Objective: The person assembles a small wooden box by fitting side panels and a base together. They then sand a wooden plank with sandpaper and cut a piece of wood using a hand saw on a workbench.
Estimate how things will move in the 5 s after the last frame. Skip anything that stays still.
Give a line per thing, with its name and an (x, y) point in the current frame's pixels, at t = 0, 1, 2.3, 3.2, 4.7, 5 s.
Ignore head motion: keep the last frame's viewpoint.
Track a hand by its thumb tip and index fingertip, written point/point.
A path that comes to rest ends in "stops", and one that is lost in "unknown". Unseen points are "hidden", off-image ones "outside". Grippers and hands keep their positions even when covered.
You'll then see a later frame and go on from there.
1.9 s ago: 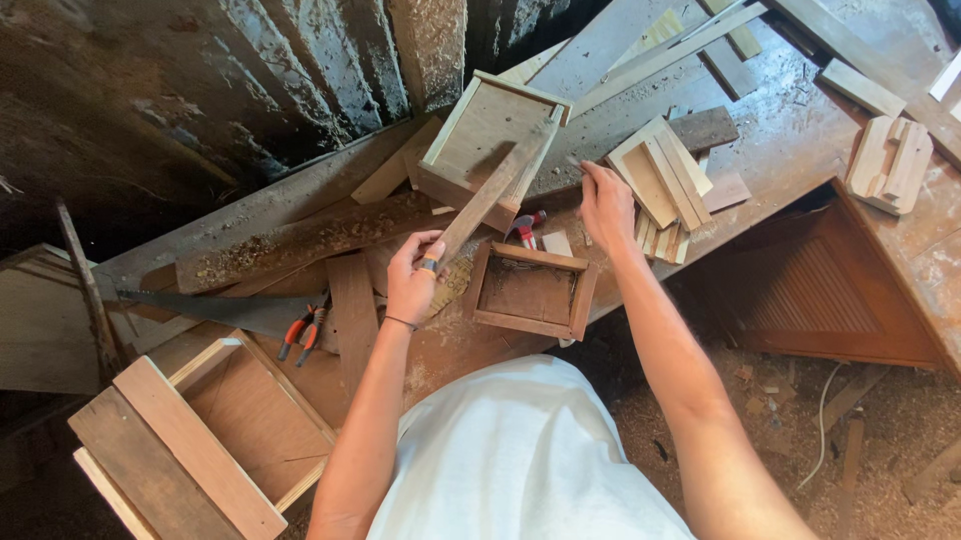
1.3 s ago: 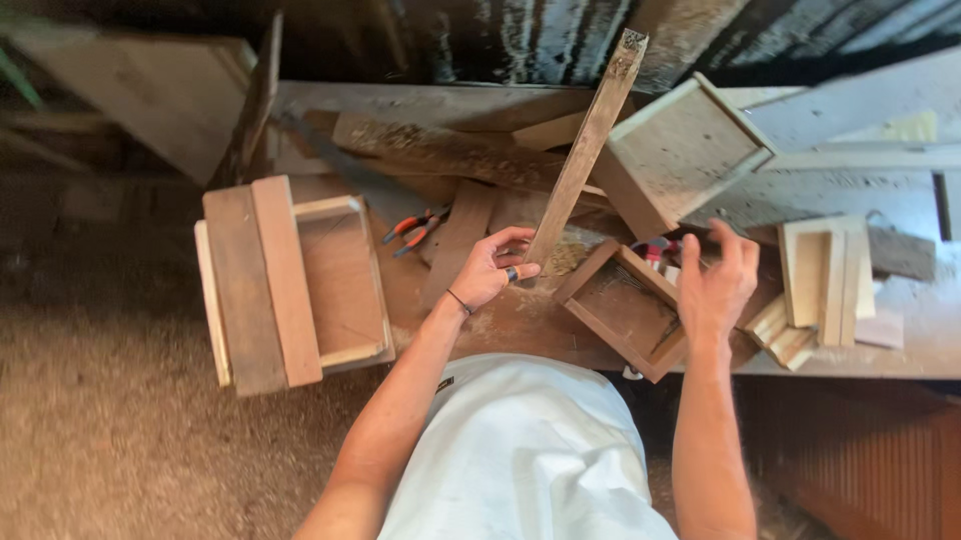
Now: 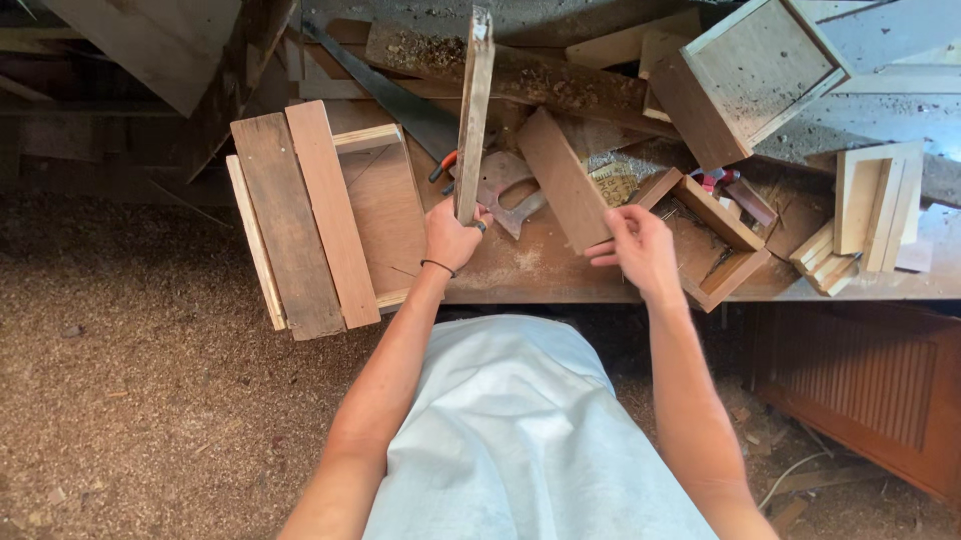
long narrow wooden strip: (475, 114) (389, 129) (168, 198) (177, 152) (252, 192) (252, 228)
hand saw: (420, 120) (420, 120) (401, 137) (352, 190) (458, 92) (327, 155)
large wooden box with slats: (323, 218) (323, 218) (323, 218) (323, 218) (418, 116) (387, 100)
short flat brown board: (566, 180) (548, 101) stops
left hand: (488, 217)/(474, 219) (424, 220)/(410, 229) (254, 278)/(237, 275) (242, 267)/(217, 255) (259, 262)/(249, 261) (270, 287)/(265, 286)
right hand: (613, 215)/(606, 216) (531, 219)/(517, 195) (380, 254)/(405, 257) (383, 296)/(384, 287) (440, 229)/(458, 227) (357, 245)/(374, 250)

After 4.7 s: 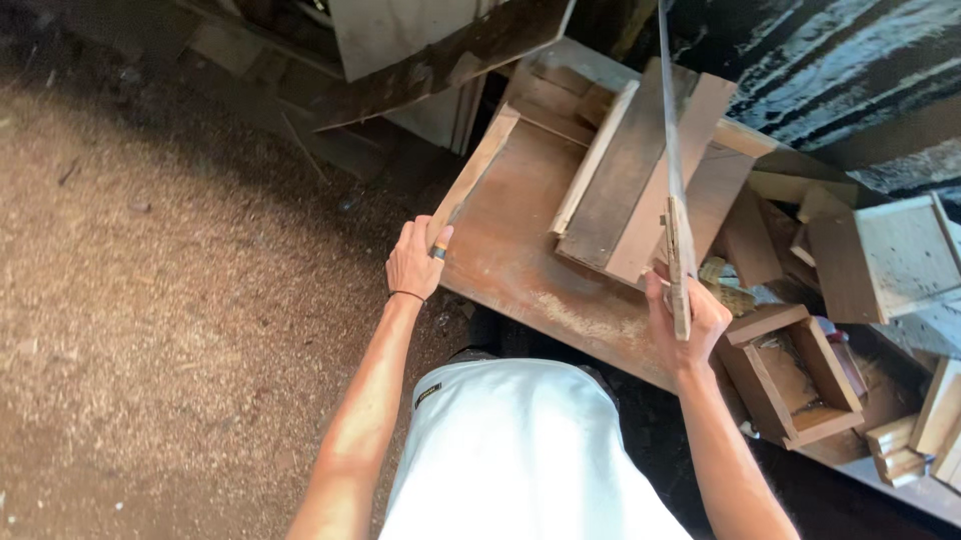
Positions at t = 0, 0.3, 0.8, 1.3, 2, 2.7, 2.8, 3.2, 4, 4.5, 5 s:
long narrow wooden strip: (473, 172) (443, 198) (453, 224) (448, 202) (427, 193) stops
hand saw: (674, 172) (513, 173) (518, 181) (536, 189) (511, 255) (479, 246) (478, 246) (475, 250) (469, 255) (459, 276) (455, 277)
large wooden box with slats: (661, 180) (484, 196) stops
left hand: (448, 230)/(432, 224) (431, 254)/(421, 250) (443, 244)/(438, 222) (499, 225)/(503, 197) (476, 218)/(484, 202) (485, 190)/(497, 156) (485, 193)/(493, 159) (479, 191)/(476, 185) stops
right hand: (652, 282)/(659, 286) (564, 260)/(568, 270) (554, 264)/(571, 286) (550, 283)/(564, 311) (480, 338)/(484, 360) (444, 309)/(437, 328) (442, 310)/(433, 325) (438, 311)/(430, 326) (432, 314)/(425, 332) (415, 350)/(406, 365) (410, 343)/(401, 358)

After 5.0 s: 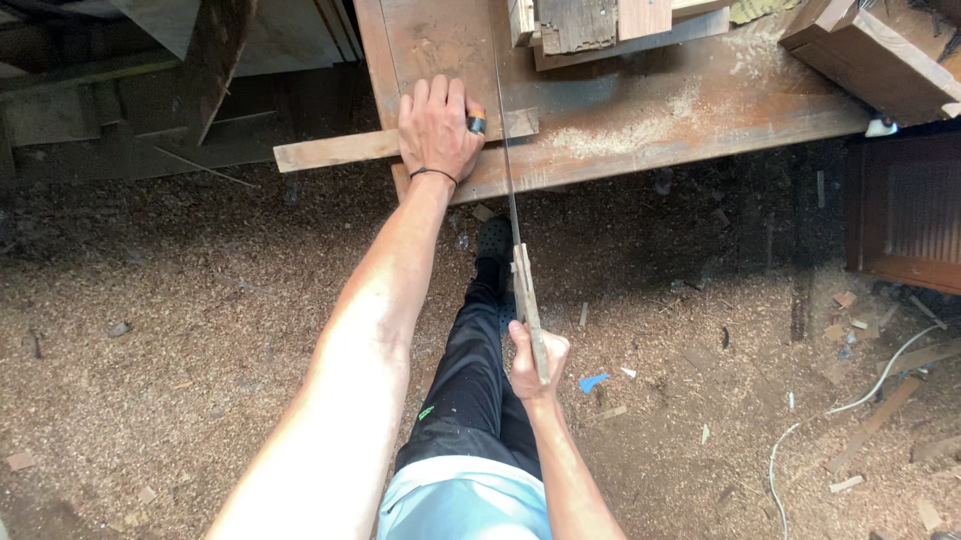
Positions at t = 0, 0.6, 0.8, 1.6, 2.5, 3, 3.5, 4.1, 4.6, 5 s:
hand saw: (514, 218) (514, 217) (520, 214) (528, 261) (518, 209) (514, 210) (514, 205) (518, 218) (518, 217) (513, 160)
right hand: (518, 322)/(517, 342) (518, 326)/(519, 348) (521, 327)/(522, 348) (539, 368)/(539, 381) (522, 312)/(521, 331) (514, 309)/(518, 332) (518, 307)/(518, 319) (522, 323)/(526, 348) (518, 317)/(519, 335) (515, 263)/(514, 287)

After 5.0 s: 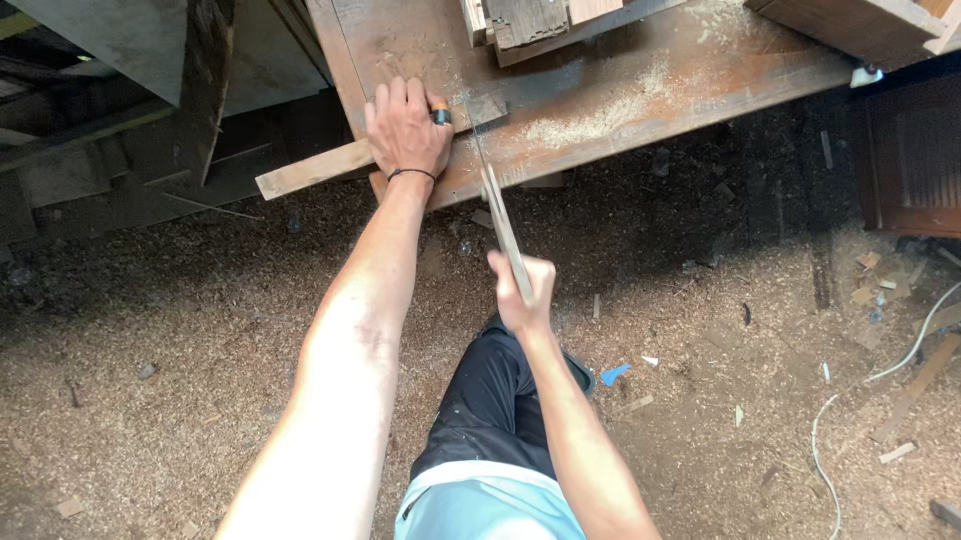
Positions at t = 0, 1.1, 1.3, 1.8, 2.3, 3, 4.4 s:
hand saw: (483, 162) (492, 205) (494, 209) (509, 239) (502, 239) (487, 184) (505, 252)
right hand: (498, 262)/(499, 286) (501, 307)/(507, 326) (504, 309)/(502, 317) (515, 339)/(518, 354) (515, 336)/(519, 352) (499, 279)/(503, 301) (523, 352)/(525, 365)

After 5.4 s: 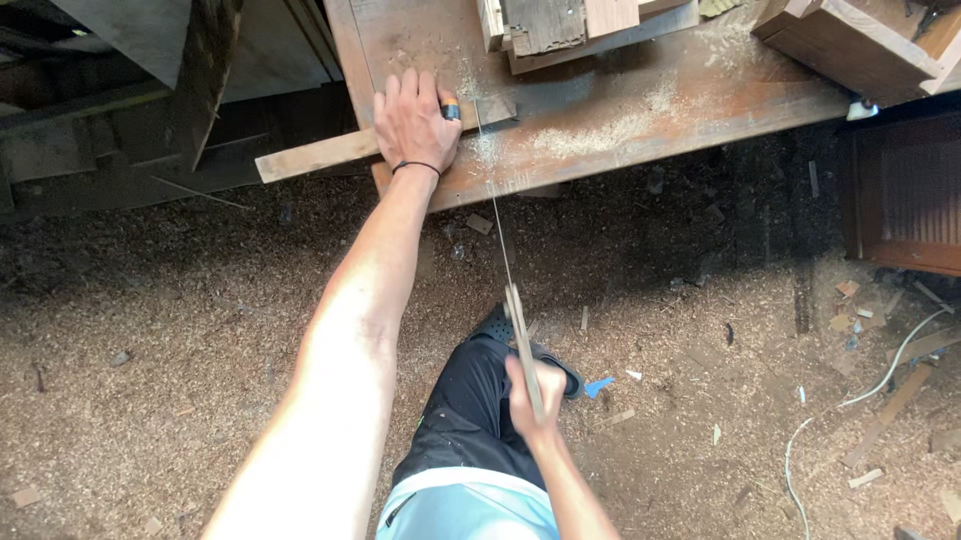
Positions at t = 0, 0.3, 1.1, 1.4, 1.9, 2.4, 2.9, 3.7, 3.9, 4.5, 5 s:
hand saw: (505, 258) (496, 194) (508, 259) (506, 201) (499, 186) (504, 209) (503, 212) (505, 268) (498, 205) (497, 196) (501, 188)
right hand: (511, 357)/(513, 377) (504, 297)/(504, 321) (514, 360)/(512, 375) (512, 309)/(516, 326) (506, 286)/(511, 307) (510, 300)/(515, 331) (508, 310)/(513, 337) (513, 369)/(519, 398) (502, 303)/(510, 334) (500, 292)/(496, 322) (501, 287)/(502, 307)

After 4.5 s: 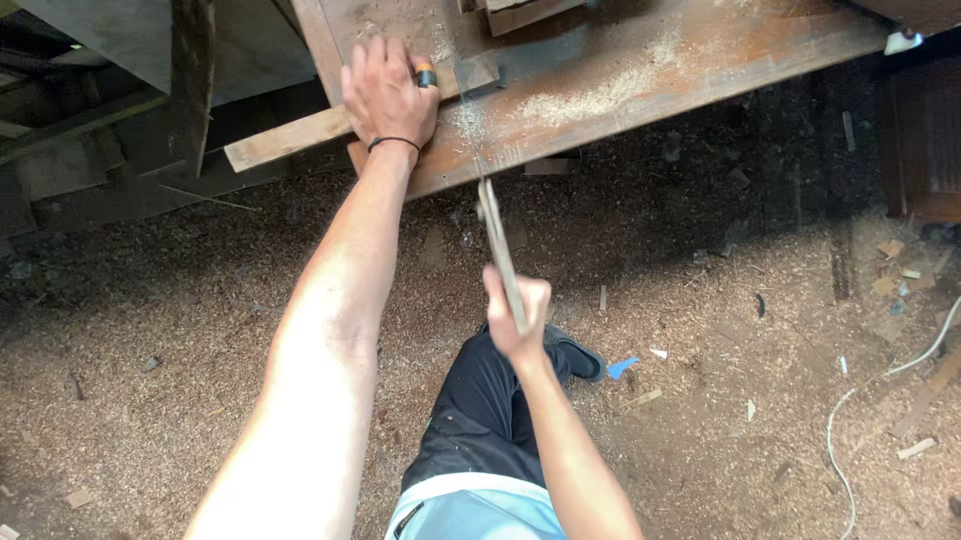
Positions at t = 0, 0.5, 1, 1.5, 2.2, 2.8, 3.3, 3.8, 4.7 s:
long narrow wooden strip: (354, 117) (357, 114) (360, 118) (358, 118) (358, 107) (373, 164) (370, 161) stops
hand saw: (482, 172) (485, 164) (492, 197) (496, 198) (489, 195) (499, 225) (491, 197) (492, 196) (494, 219)
left hand: (412, 61)/(405, 59) (413, 61)/(406, 59) (420, 63)/(407, 53) (420, 64)/(406, 58) (421, 55)/(411, 51) (435, 111)/(425, 111) stops
right hand: (491, 273)/(489, 304) (491, 268)/(494, 289) (498, 298)/(492, 315) (504, 302)/(503, 317) (491, 290)/(494, 307) (513, 325)/(519, 350) (503, 297)/(509, 324) (503, 293)/(506, 320) (504, 326)/(511, 349)

